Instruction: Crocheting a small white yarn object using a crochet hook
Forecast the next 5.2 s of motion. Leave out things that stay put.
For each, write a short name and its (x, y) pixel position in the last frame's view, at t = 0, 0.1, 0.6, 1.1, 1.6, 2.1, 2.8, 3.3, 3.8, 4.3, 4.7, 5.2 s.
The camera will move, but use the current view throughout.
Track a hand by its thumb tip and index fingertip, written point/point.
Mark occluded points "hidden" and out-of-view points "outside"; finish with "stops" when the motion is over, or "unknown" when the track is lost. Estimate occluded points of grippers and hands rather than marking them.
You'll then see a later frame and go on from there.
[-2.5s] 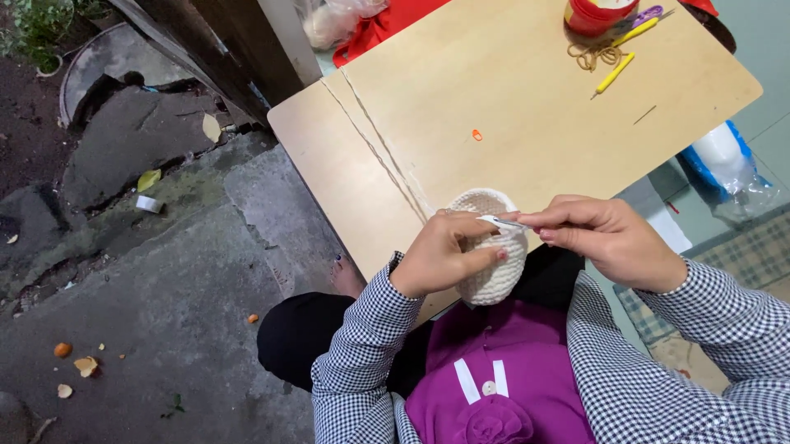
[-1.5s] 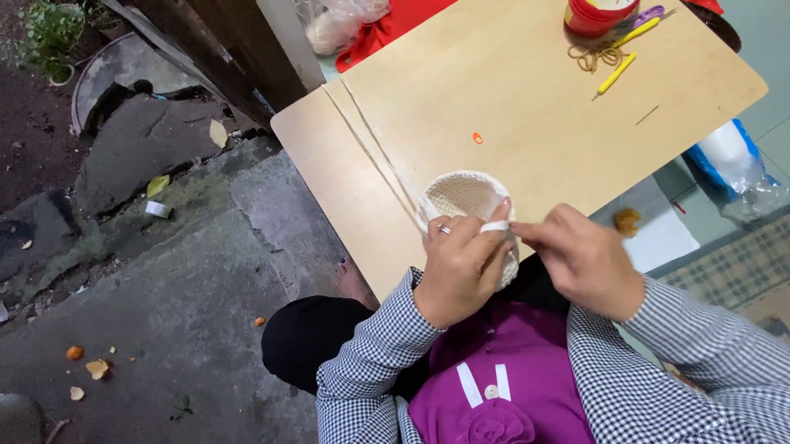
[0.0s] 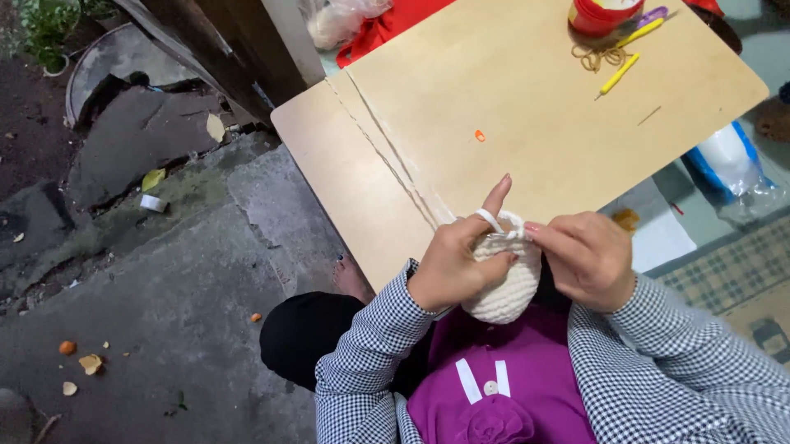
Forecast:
white crocheted pouch: (504, 274) (501, 277) (486, 287) (497, 273) (490, 253) (451, 218) (480, 242) (475, 227) (493, 280) (485, 284) (495, 274) (478, 252)
pink-handled crochet hook: (525, 233) (532, 235) (547, 241) (516, 249) (530, 240) (528, 235) (536, 229) (518, 242) (531, 238) (544, 245) (527, 252) (529, 236)
white yarn strands: (390, 154) (390, 153) (388, 155) (391, 156) (382, 154) (370, 151) (376, 149) (374, 160) (383, 161) (382, 161) (382, 161) (369, 155)
left hand: (509, 257)/(516, 232) (503, 261)/(513, 236) (480, 277)/(490, 260) (505, 276)/(526, 248) (489, 252)/(505, 214) (495, 241)/(505, 209) (486, 246)/(481, 238) (518, 246)/(505, 201) (496, 265)/(512, 236) (480, 280)/(531, 229) (499, 272)/(526, 247) (485, 246)/(493, 234)
right hand: (547, 236)/(530, 228) (546, 238)/(541, 228) (555, 241)/(547, 240) (535, 256)/(508, 244) (565, 238)/(516, 237) (541, 235)/(508, 230) (549, 240)/(537, 237) (524, 242)/(505, 223) (546, 239)/(539, 232) (558, 254)/(547, 246) (534, 257)/(506, 235) (548, 234)/(510, 234)

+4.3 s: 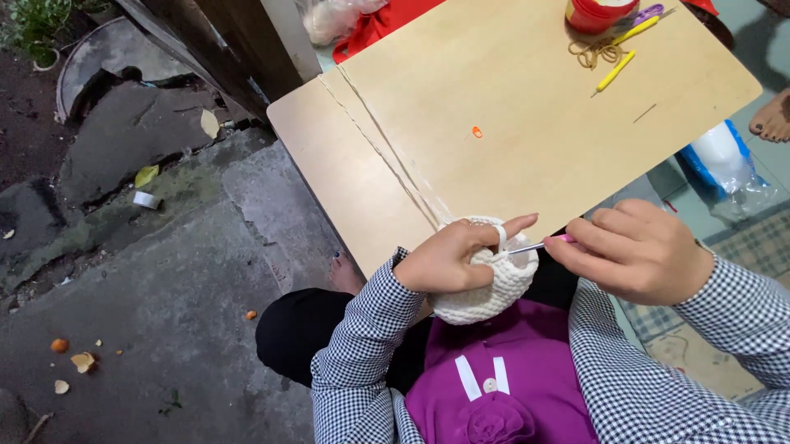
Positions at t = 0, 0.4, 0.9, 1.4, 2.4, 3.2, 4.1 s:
white crocheted pouch: (489, 279) (499, 269) (483, 246) (484, 238) (454, 206) (463, 221) (480, 244)
pink-handled crochet hook: (551, 242) (532, 248) (535, 232) (537, 235) (500, 219) (507, 223) (541, 235)
white yarn strands: (388, 150) (388, 150) (376, 144) (379, 144) (373, 135) (367, 136) (376, 144)
left hand: (483, 274)/(538, 225) (503, 267)/(532, 243) (491, 241)/(500, 229) (486, 231)/(489, 192) (486, 219)/(494, 188) (489, 227)/(453, 159) (470, 236)/(498, 205)
right hand: (565, 251)/(554, 242) (539, 253)/(512, 230) (554, 231)/(517, 229) (551, 233)/(504, 225) (516, 234)/(491, 214) (510, 224)/(506, 215) (550, 247)/(540, 233)

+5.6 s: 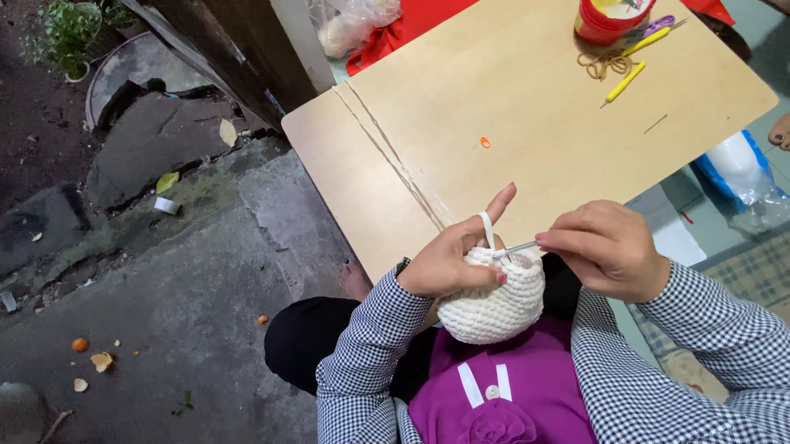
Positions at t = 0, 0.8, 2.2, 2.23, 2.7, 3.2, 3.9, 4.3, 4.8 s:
pink-handled crochet hook: (535, 244) (547, 260) (548, 250) (548, 250) (551, 253) (560, 264) (535, 245) (534, 245) (541, 240)
left hand: (505, 280)/(516, 249) (489, 291)/(508, 281) (505, 285)/(507, 271) (504, 285)/(509, 272) (499, 293)/(510, 281) (510, 293)/(517, 280) (509, 261)/(501, 252) (506, 271)/(504, 258) (510, 282)/(507, 271)
right hand: (551, 245)/(540, 237) (563, 259)/(553, 253) (570, 258)/(548, 247) (569, 258)/(549, 248) (572, 256)/(553, 253) (570, 266)/(560, 265) (539, 240)/(531, 244) (541, 246)/(536, 243) (547, 243)/(545, 232)

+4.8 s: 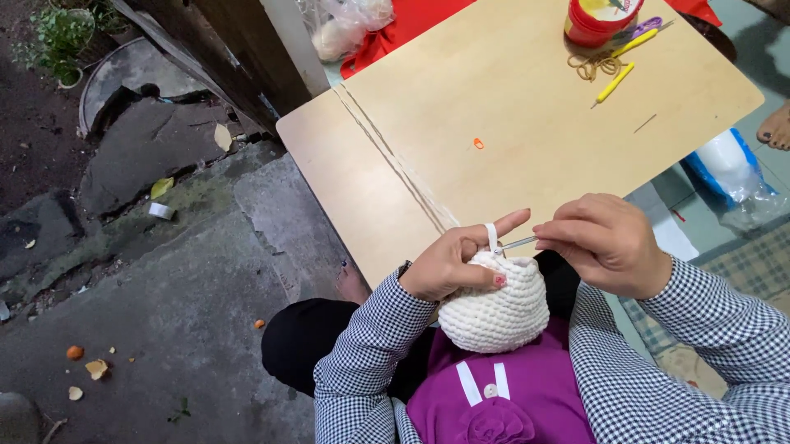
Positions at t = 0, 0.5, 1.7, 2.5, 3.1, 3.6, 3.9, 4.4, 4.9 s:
white crocheted pouch: (495, 303) (493, 303) (493, 306) (495, 290) (493, 272) (492, 256) (492, 252) (498, 253) (498, 256)
pink-handled crochet hook: (533, 239) (531, 242) (544, 241) (539, 258) (532, 232) (542, 242) (543, 239) (550, 239) (553, 241)
left hand: (504, 282)/(501, 271) (504, 284)/(511, 268) (503, 289)/(520, 268) (510, 282)/(521, 255) (509, 253)/(497, 249) (496, 250)/(504, 229) (501, 249)/(510, 229) (510, 252)/(509, 246) (514, 254)/(517, 240)
right hand: (539, 243)/(537, 232) (543, 244)/(537, 233) (543, 247)/(541, 238) (546, 255)/(539, 258) (538, 234)/(539, 229) (545, 245)/(550, 237) (546, 240)/(554, 234) (553, 241)/(563, 234) (558, 242)/(565, 240)

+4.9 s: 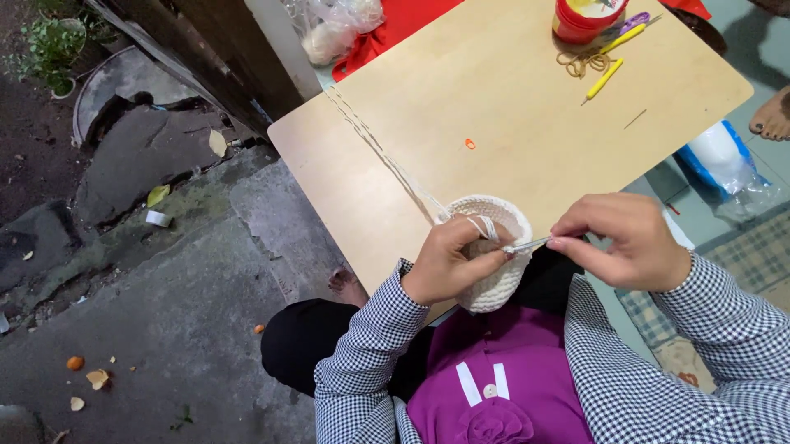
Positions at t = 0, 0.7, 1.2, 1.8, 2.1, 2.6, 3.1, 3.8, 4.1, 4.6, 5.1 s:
white crocheted pouch: (491, 257) (486, 271) (484, 278) (481, 286) (488, 289) (489, 288) (485, 282) (484, 282) (487, 282) (484, 250) (477, 234)
pink-handled crochet hook: (546, 241) (517, 233) (517, 236) (534, 245) (549, 241) (557, 234) (541, 226) (540, 227) (546, 225) (555, 226) (524, 213)
left hand: (507, 254)/(509, 241) (486, 234)/(487, 225) (487, 235)/(493, 232) (496, 255)/(497, 250) (496, 260)/(495, 255) (497, 258)/(497, 252) (494, 242)/(493, 239) (491, 243)/(498, 239) (491, 244)/(497, 239) (487, 229)/(484, 218) (456, 199)/(467, 207)
right hand: (550, 241)/(558, 240) (525, 234)/(524, 226) (521, 236)/(516, 235) (538, 244)/(536, 236) (564, 230)/(556, 239) (575, 224)/(557, 237) (546, 233)/(539, 217) (547, 232)/(536, 221) (553, 226)/(548, 215) (510, 247)/(496, 194) (495, 234)/(496, 229)

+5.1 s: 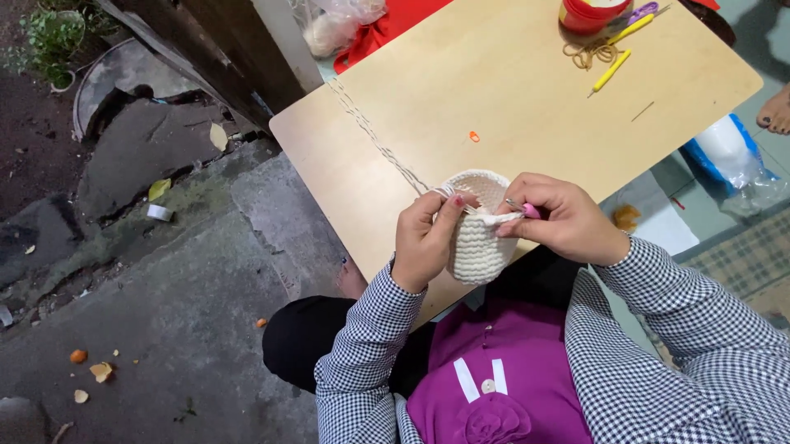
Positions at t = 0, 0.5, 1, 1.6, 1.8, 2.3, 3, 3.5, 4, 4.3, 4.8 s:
pink-handled crochet hook: (528, 210) (528, 208) (529, 197) (530, 200) (530, 196) (528, 200) (530, 209) (529, 212) (519, 215) (520, 224) (517, 223)
white yarn strands: (377, 139) (370, 135) (373, 139) (372, 138) (373, 138) (373, 141) (375, 143) (376, 143) (378, 145) (376, 143) (357, 141)
left hand: (459, 195)/(470, 203) (438, 186)/(454, 197) (473, 209)/(462, 194) (474, 196)/(484, 185) (478, 197)/(487, 187) (477, 199)/(492, 193) (482, 204)/(495, 198) (485, 205)/(502, 199) (477, 196)/(500, 198) (456, 195)/(476, 197) (404, 192)/(424, 199)
right hand: (499, 231)/(499, 225) (500, 230)/(499, 223) (501, 223)/(500, 215) (533, 208)/(536, 198) (536, 204)/(535, 192) (534, 210)/(532, 196) (536, 216)/(535, 203) (536, 220)/(534, 205) (523, 220)/(507, 204) (521, 226)/(508, 209) (522, 223)/(506, 220)

